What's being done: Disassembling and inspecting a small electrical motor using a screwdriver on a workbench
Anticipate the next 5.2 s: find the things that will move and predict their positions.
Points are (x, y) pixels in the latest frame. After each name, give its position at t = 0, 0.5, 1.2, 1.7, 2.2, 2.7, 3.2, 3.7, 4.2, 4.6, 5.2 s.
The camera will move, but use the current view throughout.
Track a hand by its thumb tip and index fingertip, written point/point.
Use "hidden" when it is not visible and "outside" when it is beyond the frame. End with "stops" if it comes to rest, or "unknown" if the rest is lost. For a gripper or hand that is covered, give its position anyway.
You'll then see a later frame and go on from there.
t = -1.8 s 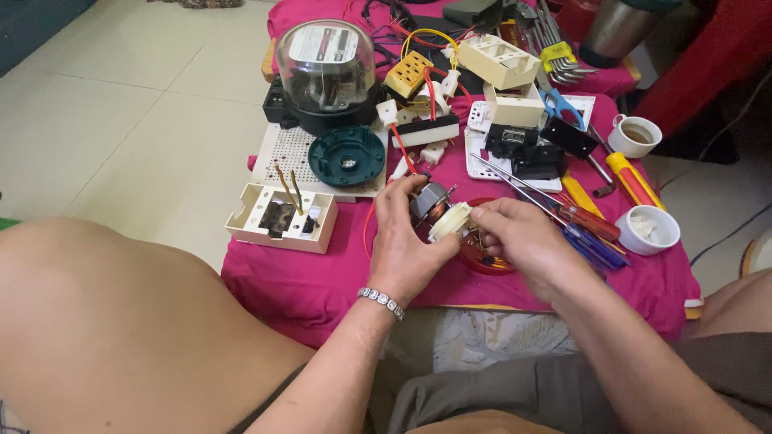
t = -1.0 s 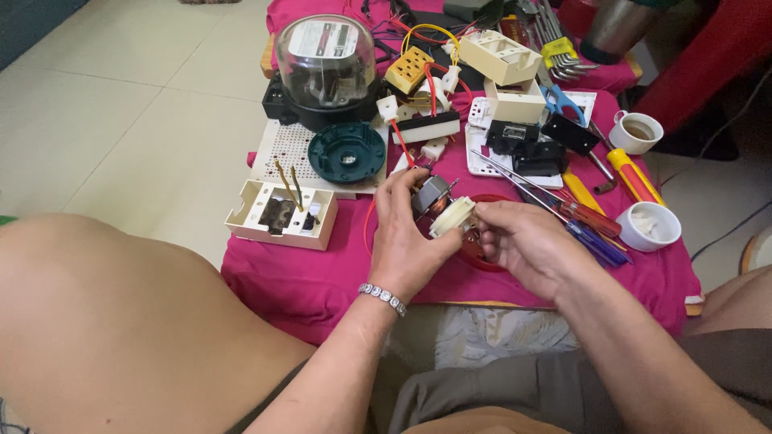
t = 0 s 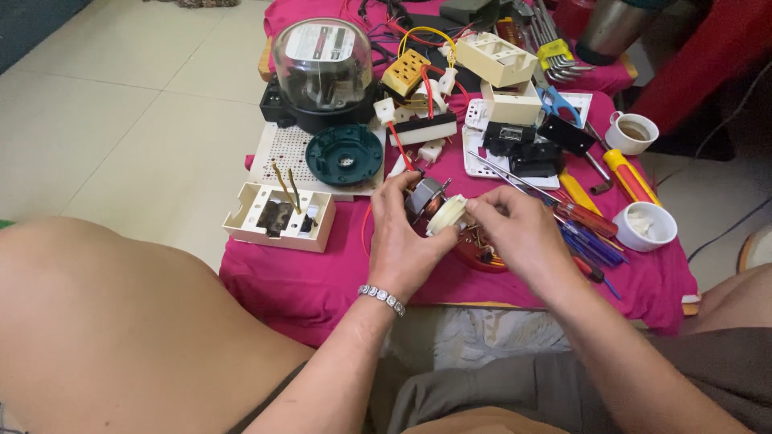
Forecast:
small electric motor with cream plastic gearbox: (438, 209) (438, 210) (434, 197) (450, 199) (451, 217) (439, 215) (424, 214) stops
left hand: (456, 234)/(418, 178) (458, 236)/(423, 175) (443, 199)/(408, 176) (462, 214)/(418, 182) (470, 224)/(434, 190) (454, 222)/(413, 193) (437, 222)/(401, 192) (433, 222)/(399, 192) (438, 225)/(406, 193) stops
right hand: (474, 206)/(474, 210) (473, 208)/(473, 209) (459, 201)/(453, 205) (481, 181)/(450, 195) (466, 207)/(451, 191) (478, 201)/(473, 189) (489, 244)/(486, 234) (481, 250)/(474, 245) (467, 253)/(463, 250) (466, 253)/(461, 248) (475, 229)/(473, 218)

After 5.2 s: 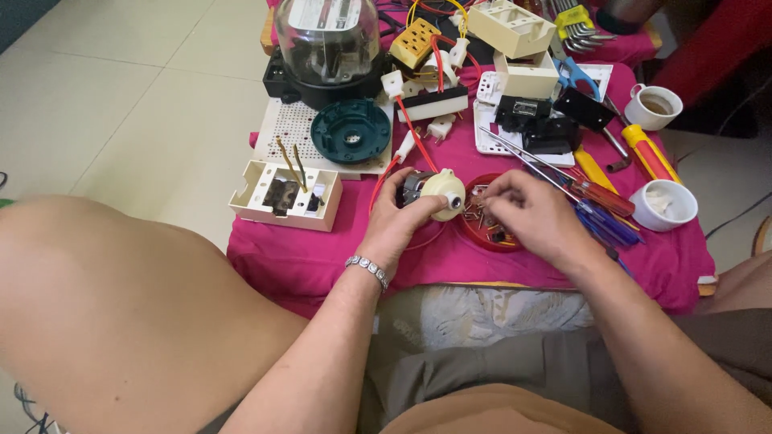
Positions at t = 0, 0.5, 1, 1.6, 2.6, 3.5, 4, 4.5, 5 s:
small electric motor with cream plastic gearbox: (434, 194) (438, 196) (436, 195) (437, 192) (445, 177) (447, 178) (447, 183) stops
small metal screw: (478, 201) (470, 187) (462, 193) hidden (481, 187) (482, 176) stops
left hand: (451, 203)/(415, 171) (453, 207)/(417, 172) (455, 207)/(416, 171) (462, 201)/(414, 170) (462, 185)/(413, 152) (461, 178)/(420, 155) (460, 179)/(419, 158) (465, 188)/(421, 160) (467, 189)/(422, 161)
right hand: (487, 208)/(484, 196) (476, 187)/(475, 177) (463, 196)/(466, 180) (462, 194)/(460, 186) (500, 172)/(503, 175) (485, 179)/(483, 169) (487, 178)/(486, 166) (489, 182)/(488, 170) (480, 182)/(482, 170)

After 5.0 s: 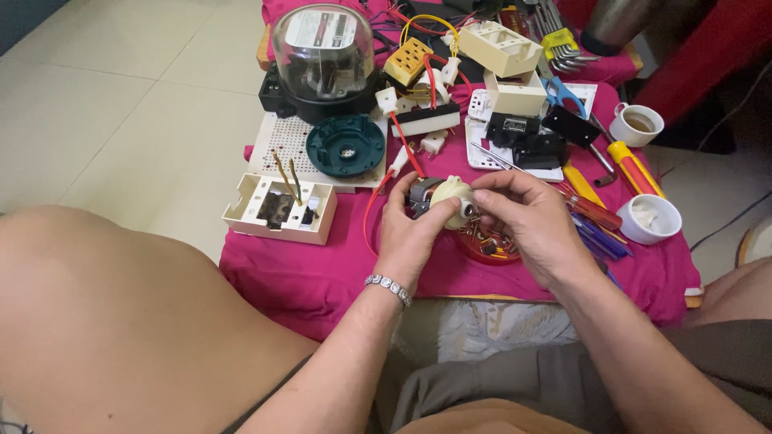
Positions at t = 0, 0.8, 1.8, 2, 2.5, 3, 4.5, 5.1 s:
left hand: (460, 203)/(416, 175) (459, 209)/(414, 176) (465, 216)/(418, 166) (464, 215)/(418, 163) (463, 215)/(419, 162) (468, 222)/(426, 161) (468, 221)/(424, 165) (465, 217)/(420, 164)
right hand: (473, 196)/(474, 184) (469, 193)/(472, 181) (473, 197)/(477, 192) (475, 194)/(478, 194) (471, 194)/(482, 195) (475, 196)/(473, 217) (479, 195)/(476, 210) (471, 197)/(480, 201)

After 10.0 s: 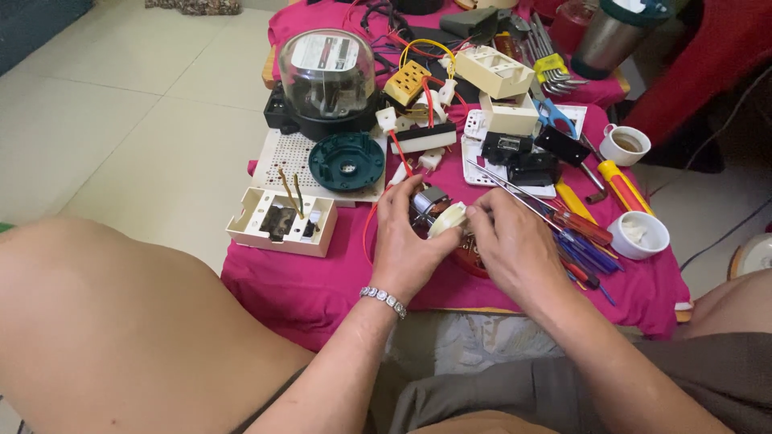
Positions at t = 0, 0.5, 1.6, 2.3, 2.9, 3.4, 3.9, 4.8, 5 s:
small electric motor with cream plastic gearbox: (439, 212) (438, 214) (430, 204) (437, 212) (429, 203) (430, 200) (424, 205) stops
long screwdriver with translucent red handle: (552, 211) (552, 211) (552, 211) (552, 211) (552, 211) (568, 203) (532, 260) (527, 282) (527, 285)
left hand: (460, 235)/(421, 175) (461, 232)/(422, 176) (445, 206)/(403, 178) (458, 209)/(417, 188) (443, 210)/(411, 174) (451, 213)/(409, 172) (439, 214)/(405, 179) stops
right hand: (473, 210)/(477, 213) (468, 214)/(475, 214) (466, 211)/(473, 202) (452, 226)/(456, 198) (577, 199)/(574, 184) (571, 209)/(561, 192) (548, 295)/(534, 256) (536, 300)/(517, 271) (544, 287)/(522, 281)

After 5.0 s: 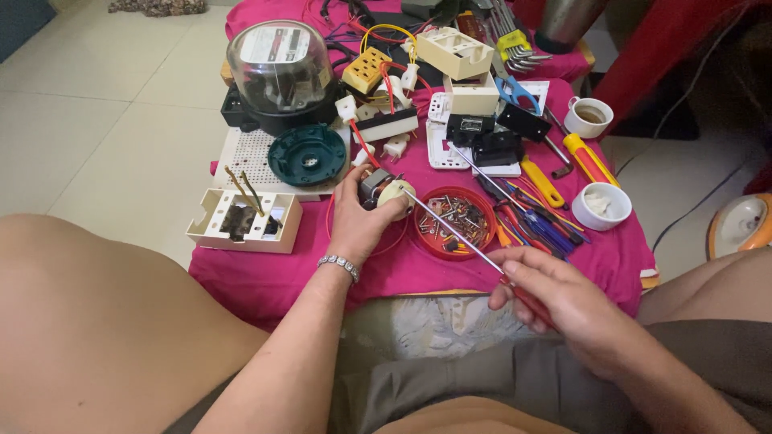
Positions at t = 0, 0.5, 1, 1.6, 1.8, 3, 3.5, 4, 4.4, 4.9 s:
small electric motor with cream plastic gearbox: (388, 193) (389, 193) (389, 193) (389, 192) (389, 191) (388, 191) (385, 169) (395, 181) (386, 176) (383, 173)
long screwdriver with translucent red handle: (493, 264) (496, 265) (499, 265) (500, 264) (497, 265) (492, 263) (495, 251) (484, 260) stops
left hand: (403, 201)/(371, 166) (410, 204)/(371, 167) (406, 203)/(373, 166) (406, 202)/(373, 165) (406, 202)/(372, 165) (406, 201)/(372, 167) (373, 159)/(382, 156) (380, 160)/(387, 158) (372, 160)/(385, 163) (377, 163)/(359, 167)
right hand: (508, 265)/(488, 260) (510, 258)/(495, 270) (510, 258)/(498, 265) (496, 279)/(505, 270) (506, 266)/(501, 268) (499, 265)/(476, 249) (505, 256)/(487, 242) (490, 263)/(473, 247) (486, 266)/(469, 248) (484, 274)/(479, 257)

